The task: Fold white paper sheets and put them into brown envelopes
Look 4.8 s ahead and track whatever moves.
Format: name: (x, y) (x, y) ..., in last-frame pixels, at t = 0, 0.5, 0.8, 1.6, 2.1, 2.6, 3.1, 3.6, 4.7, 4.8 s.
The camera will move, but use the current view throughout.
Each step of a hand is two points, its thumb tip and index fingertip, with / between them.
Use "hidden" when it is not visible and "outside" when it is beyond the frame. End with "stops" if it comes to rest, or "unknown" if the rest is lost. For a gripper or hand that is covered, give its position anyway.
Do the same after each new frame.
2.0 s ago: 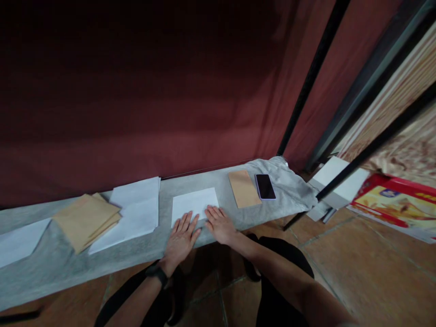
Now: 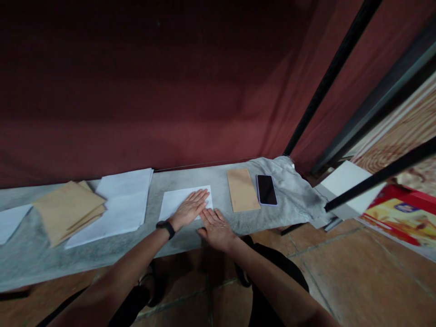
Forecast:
left hand: (204, 205)/(209, 195) (200, 210)/(204, 196) (188, 216)/(186, 201) (198, 210)/(200, 197) (181, 206)/(179, 195) (180, 209)/(183, 196) (182, 207)/(181, 196) (175, 207)/(172, 196) (180, 217)/(174, 203) (187, 220)/(182, 204)
right hand: (198, 231)/(201, 214) (199, 231)/(200, 214) (200, 232)/(201, 215) (200, 232)/(200, 215) (198, 223)/(198, 215) (178, 207)/(184, 196) (191, 201)/(197, 189) (205, 200)/(212, 188) (211, 205)/(214, 195) (212, 203)/(215, 196)

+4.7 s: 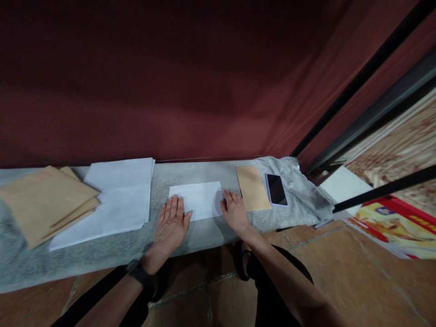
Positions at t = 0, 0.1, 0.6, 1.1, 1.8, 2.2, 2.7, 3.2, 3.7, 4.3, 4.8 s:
folded white paper sheet: (196, 202) (196, 201) (195, 200) (184, 182) (202, 204) stops
left hand: (190, 214)/(182, 199) (198, 217)/(192, 199) (209, 218)/(202, 199) (176, 189)/(180, 182) (182, 213)/(180, 197) (180, 211)/(179, 203) (198, 209)/(200, 195) (189, 204)/(183, 192) (196, 213)/(193, 196) (189, 215)/(183, 201) (202, 207)/(201, 193)
right hand: (223, 202)/(224, 192) (224, 200)/(225, 192) (216, 196)/(218, 203) (219, 186)/(214, 188) (226, 200)/(223, 197) (226, 195)/(227, 188) (199, 204)/(202, 192) (209, 200)/(217, 187) (210, 207)/(214, 192) (213, 217)/(220, 200) (206, 202)/(208, 191)

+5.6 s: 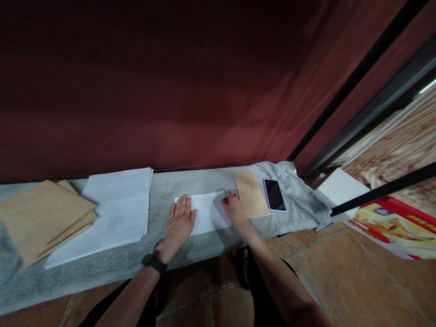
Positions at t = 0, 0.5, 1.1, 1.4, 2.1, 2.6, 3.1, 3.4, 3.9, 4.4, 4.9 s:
folded white paper sheet: (201, 213) (204, 198) (206, 204) (206, 208) stops
left hand: (194, 212)/(189, 200) (202, 213)/(199, 196) (192, 223)/(205, 211) (194, 227)/(202, 219) (188, 217)/(188, 219) (186, 212)/(185, 205) (186, 212)/(181, 199) (185, 212)/(181, 199) (185, 213)/(183, 201) (187, 217)/(191, 209) (195, 222)/(202, 209)
right hand: (225, 200)/(226, 194) (224, 199)/(224, 198) (227, 215)/(225, 210) (230, 218)/(222, 206) (221, 211)/(220, 216) (221, 209)/(220, 211) (220, 209)/(220, 205) (221, 209)/(221, 205) (221, 209)/(222, 203) (214, 214)/(210, 208) (199, 229)/(200, 212)

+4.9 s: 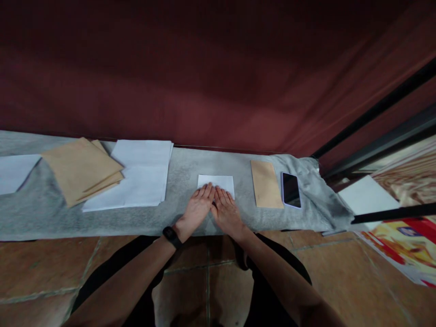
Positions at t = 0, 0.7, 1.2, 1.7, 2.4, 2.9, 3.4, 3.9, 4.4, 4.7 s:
left hand: (207, 200)/(215, 189) (210, 203)/(205, 187) (220, 200)/(220, 186) (214, 196)/(217, 183) (209, 189)/(203, 177) (207, 189)/(204, 177) (207, 189)/(200, 176) (224, 202)/(222, 187) (209, 197)/(207, 183) (213, 199)/(215, 185)
right hand: (211, 206)/(213, 191) (220, 203)/(227, 188) (225, 194)/(229, 186) (215, 190)/(217, 181) (222, 189)/(229, 178) (211, 195)/(216, 182) (218, 195)/(227, 181) (225, 194)/(229, 183) (232, 194)/(235, 183) (217, 193)/(218, 182)

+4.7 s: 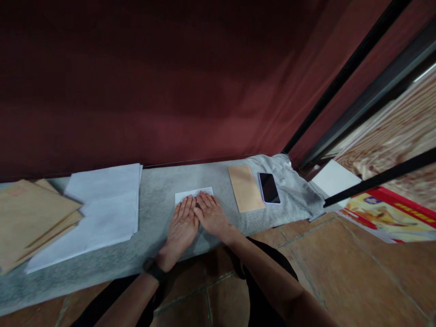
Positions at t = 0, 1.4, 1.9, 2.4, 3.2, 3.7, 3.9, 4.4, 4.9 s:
folded white paper sheet: (195, 202) (194, 203) (194, 203) (194, 201) (201, 191) (195, 202) stops
right hand: (197, 209)/(198, 197) (203, 204)/(211, 190) (204, 204)/(211, 190) (213, 200)/(214, 188) (211, 190)/(208, 189) (215, 202)/(212, 194) (214, 201)/(213, 191) (205, 202)/(203, 194) (203, 213)/(203, 198)

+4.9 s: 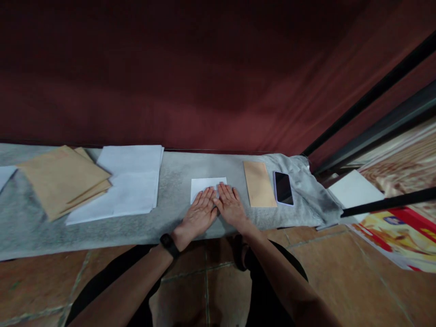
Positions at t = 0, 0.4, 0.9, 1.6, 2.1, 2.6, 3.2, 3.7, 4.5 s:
left hand: (215, 209)/(216, 193) (218, 213)/(213, 192) (214, 209)/(213, 194) (213, 193)/(212, 182) (207, 192)/(205, 179) (208, 191)/(201, 178) (223, 201)/(226, 190) (223, 190)/(225, 180) (223, 211)/(227, 198)
right hand: (216, 201)/(217, 187) (222, 201)/(225, 186) (220, 195)/(220, 183) (215, 189)/(216, 179) (218, 190)/(224, 178) (221, 192)/(225, 180) (215, 212)/(218, 198) (214, 215)/(218, 200) (228, 191)/(224, 189)

